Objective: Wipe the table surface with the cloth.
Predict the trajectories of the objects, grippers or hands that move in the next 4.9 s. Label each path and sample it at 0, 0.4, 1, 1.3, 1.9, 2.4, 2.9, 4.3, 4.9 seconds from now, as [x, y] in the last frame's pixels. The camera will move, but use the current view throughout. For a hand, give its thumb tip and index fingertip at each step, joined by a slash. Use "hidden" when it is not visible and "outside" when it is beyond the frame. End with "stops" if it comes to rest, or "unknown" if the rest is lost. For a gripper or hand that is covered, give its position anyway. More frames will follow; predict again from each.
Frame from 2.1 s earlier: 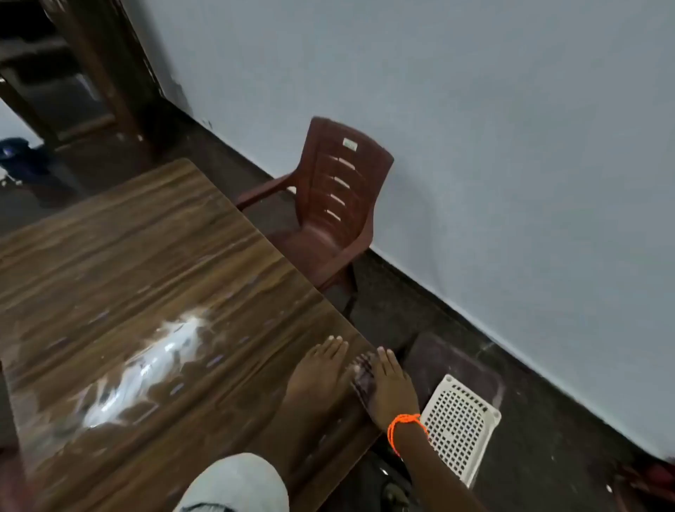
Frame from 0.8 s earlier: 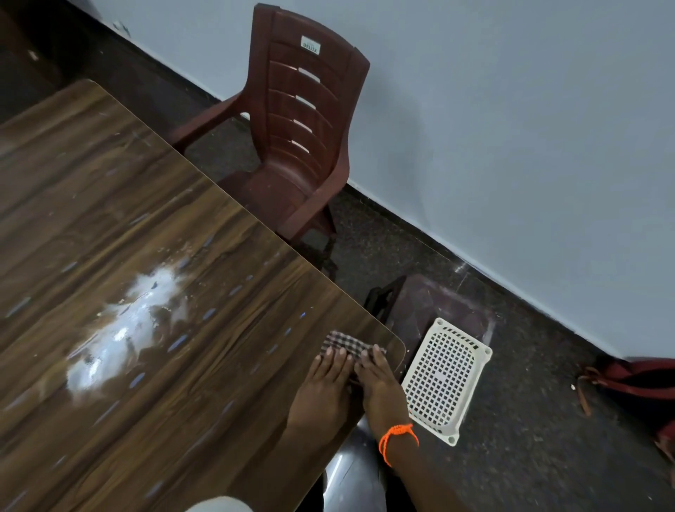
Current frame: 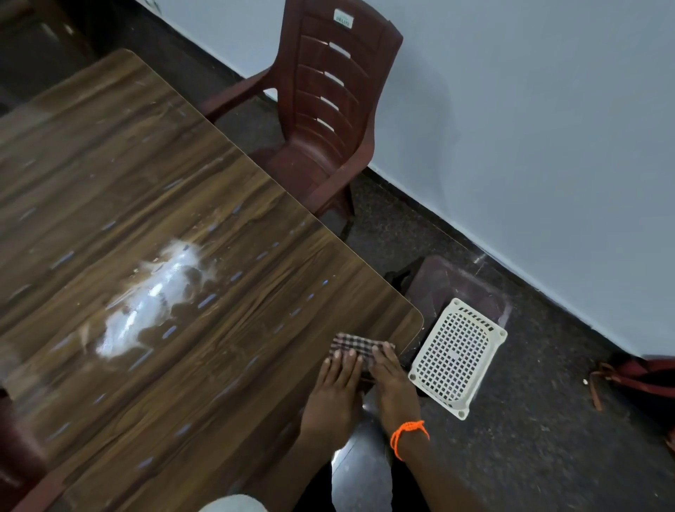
folded checkered cloth: [361, 348] [339, 328] [336, 346] [316, 401] [288, 424] [279, 398] [280, 436] [198, 494] outside
left hand: [359, 393]/[358, 357] [344, 363]/[335, 330] [340, 389]/[325, 353] [333, 453]/[311, 416] [316, 473]/[283, 439] [289, 438]/[269, 401] [284, 483]/[271, 438] outside/[188, 505] outside
right hand: [377, 381]/[369, 356] [356, 351]/[349, 331] [353, 371]/[349, 346] [338, 424]/[325, 394] [314, 448]/[294, 422] [299, 424]/[292, 397] [301, 462]/[297, 432] outside/[215, 491] outside

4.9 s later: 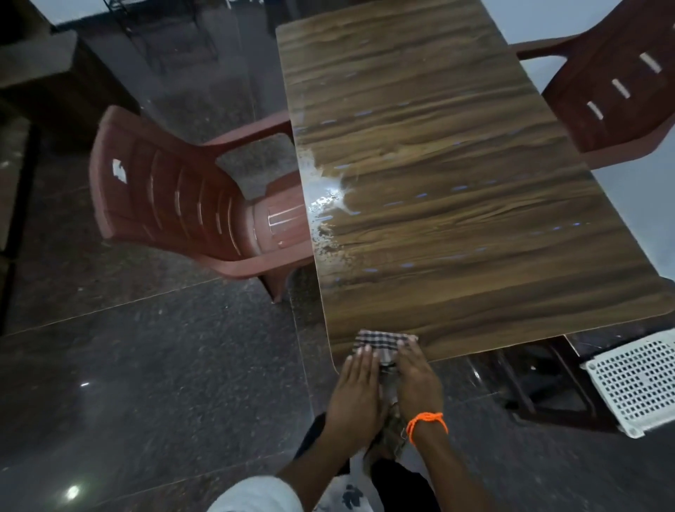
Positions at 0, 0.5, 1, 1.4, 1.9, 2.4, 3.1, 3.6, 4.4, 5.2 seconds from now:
folded checkered cloth: [384, 346] [344, 316] [371, 306] [334, 301] [374, 267] [396, 288] [416, 284] [399, 270] [442, 278] [483, 265]
left hand: [391, 392]/[372, 352] [336, 354]/[333, 318] [350, 332]/[360, 301] [312, 331]/[322, 307] [363, 284]/[369, 262] [377, 311]/[388, 285] [383, 297]/[406, 277] [371, 283]/[385, 268] [425, 296]/[429, 277] [475, 275]/[468, 265]
right hand: [402, 373]/[398, 352] [351, 345]/[352, 324] [375, 331]/[384, 310] [326, 337]/[337, 309] [381, 292]/[383, 272] [403, 321]/[409, 296] [408, 322]/[422, 299] [398, 307]/[409, 280] [447, 307]/[455, 287] [480, 298]/[487, 275]

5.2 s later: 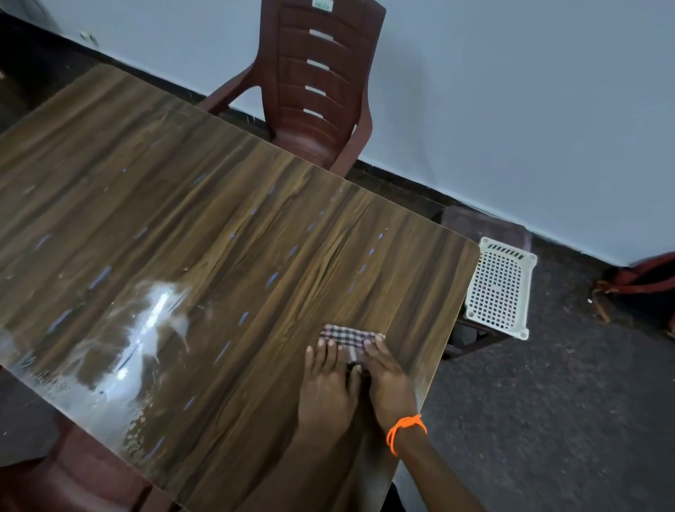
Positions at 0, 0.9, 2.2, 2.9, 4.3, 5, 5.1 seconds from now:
folded checkered cloth: [351, 342] [373, 289] [388, 268] [405, 247] [337, 196] [328, 221] [319, 238]
left hand: [355, 367]/[340, 351] [371, 313]/[362, 293] [387, 291]/[376, 275] [401, 264]/[392, 252] [332, 211]/[327, 202] [329, 240]/[316, 222] [321, 261]/[307, 241]
right hand: [374, 374]/[362, 349] [399, 308]/[389, 286] [415, 288]/[402, 269] [427, 268]/[417, 250] [355, 207]/[348, 206] [345, 235]/[337, 222] [337, 252]/[328, 236]

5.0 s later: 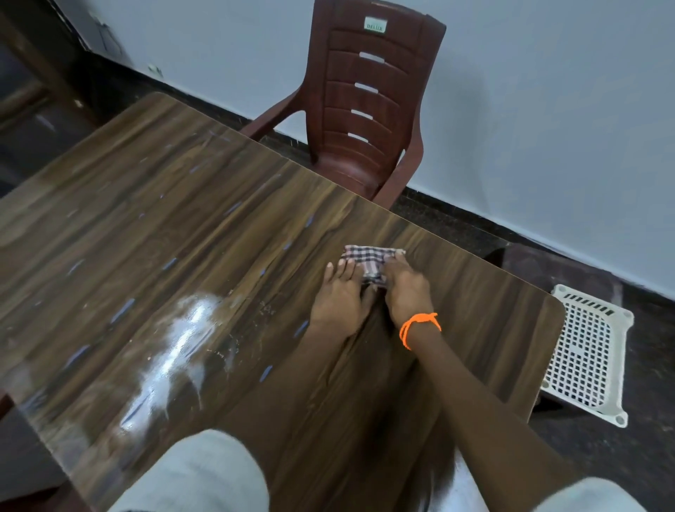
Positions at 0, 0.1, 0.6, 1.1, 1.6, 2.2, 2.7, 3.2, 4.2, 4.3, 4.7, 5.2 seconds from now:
folded checkered cloth: [372, 263] [361, 283] [377, 298] [370, 358] [325, 379] [303, 392] [323, 419] [287, 501] outside outside outside outside
left hand: [372, 285]/[358, 262] [361, 311]/[346, 285] [383, 332]/[360, 294] [379, 402]/[354, 358] [328, 433]/[311, 390] [299, 438]/[286, 400] [313, 471]/[303, 425] outside/[269, 508] outside outside outside outside
right hand: [392, 280]/[383, 265] [381, 301]/[372, 280] [400, 322]/[388, 301] [403, 382]/[389, 364] [358, 402]/[343, 380] [332, 415]/[321, 394] [351, 448]/[340, 422] outside/[307, 507] outside outside outside outside

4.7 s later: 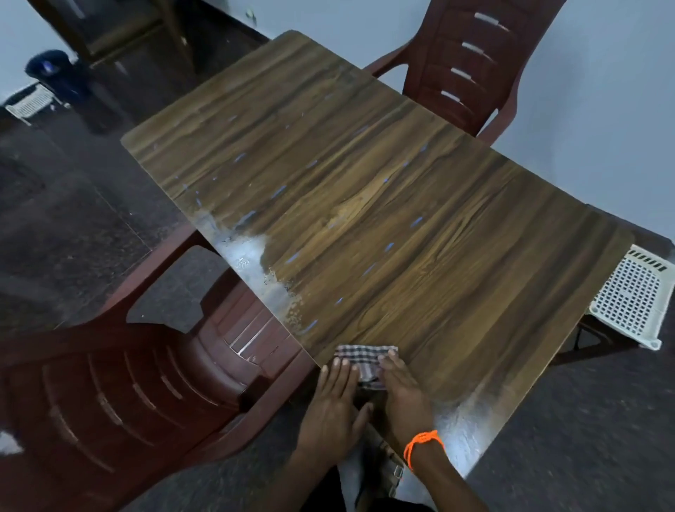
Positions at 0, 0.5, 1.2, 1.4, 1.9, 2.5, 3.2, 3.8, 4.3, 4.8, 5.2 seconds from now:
folded checkered cloth: [366, 364] [310, 334] [319, 300] [335, 322] [353, 262] [402, 244] [428, 228] [428, 238] [418, 213] [452, 178] [466, 199]
left hand: [370, 405]/[355, 369] [306, 371]/[299, 342] [314, 332]/[311, 304] [332, 357]/[327, 326] [348, 293]/[344, 265] [394, 268]/[393, 245] [415, 249]/[418, 227] [417, 264]/[419, 239] [411, 234]/[409, 218] [444, 187]/[444, 176] [459, 212]/[455, 201]
right hand: [389, 390]/[379, 364] [327, 356]/[320, 336] [335, 325]/[329, 299] [341, 352]/[343, 327] [371, 278]/[365, 265] [419, 264]/[417, 250] [446, 251]/[444, 232] [446, 260]/[443, 240] [437, 231]/[434, 213] [464, 195]/[464, 178] [482, 219]/[483, 200]

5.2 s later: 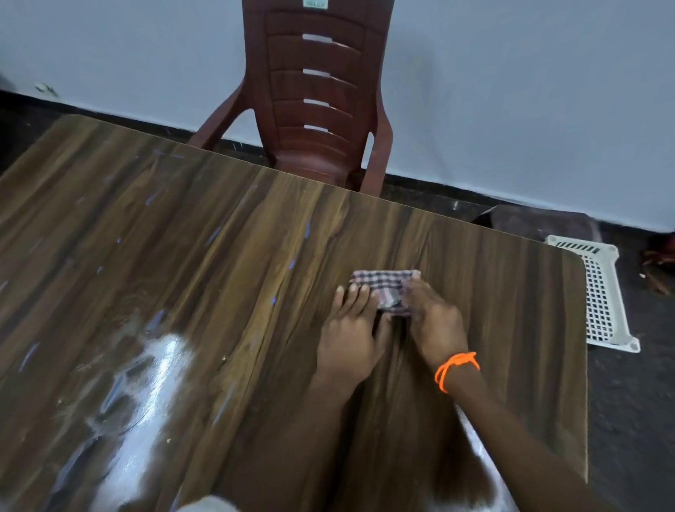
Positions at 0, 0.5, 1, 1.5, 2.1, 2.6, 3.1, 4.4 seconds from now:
folded checkered cloth: [385, 290] [364, 221] [386, 204] [313, 221] [295, 246] [316, 280] [292, 351] [199, 457]
left hand: [384, 317]/[373, 297] [365, 240]/[353, 223] [380, 219]/[372, 203] [312, 243]/[300, 230] [298, 268]/[280, 251] [320, 305]/[300, 275] [306, 402]/[277, 364] outside/[185, 476]
right hand: [416, 310]/[406, 284] [387, 234]/[381, 221] [404, 220]/[399, 213] [339, 238]/[325, 226] [319, 262]/[310, 252] [344, 297]/[331, 282] [332, 368]/[313, 352] [244, 463]/[220, 446]

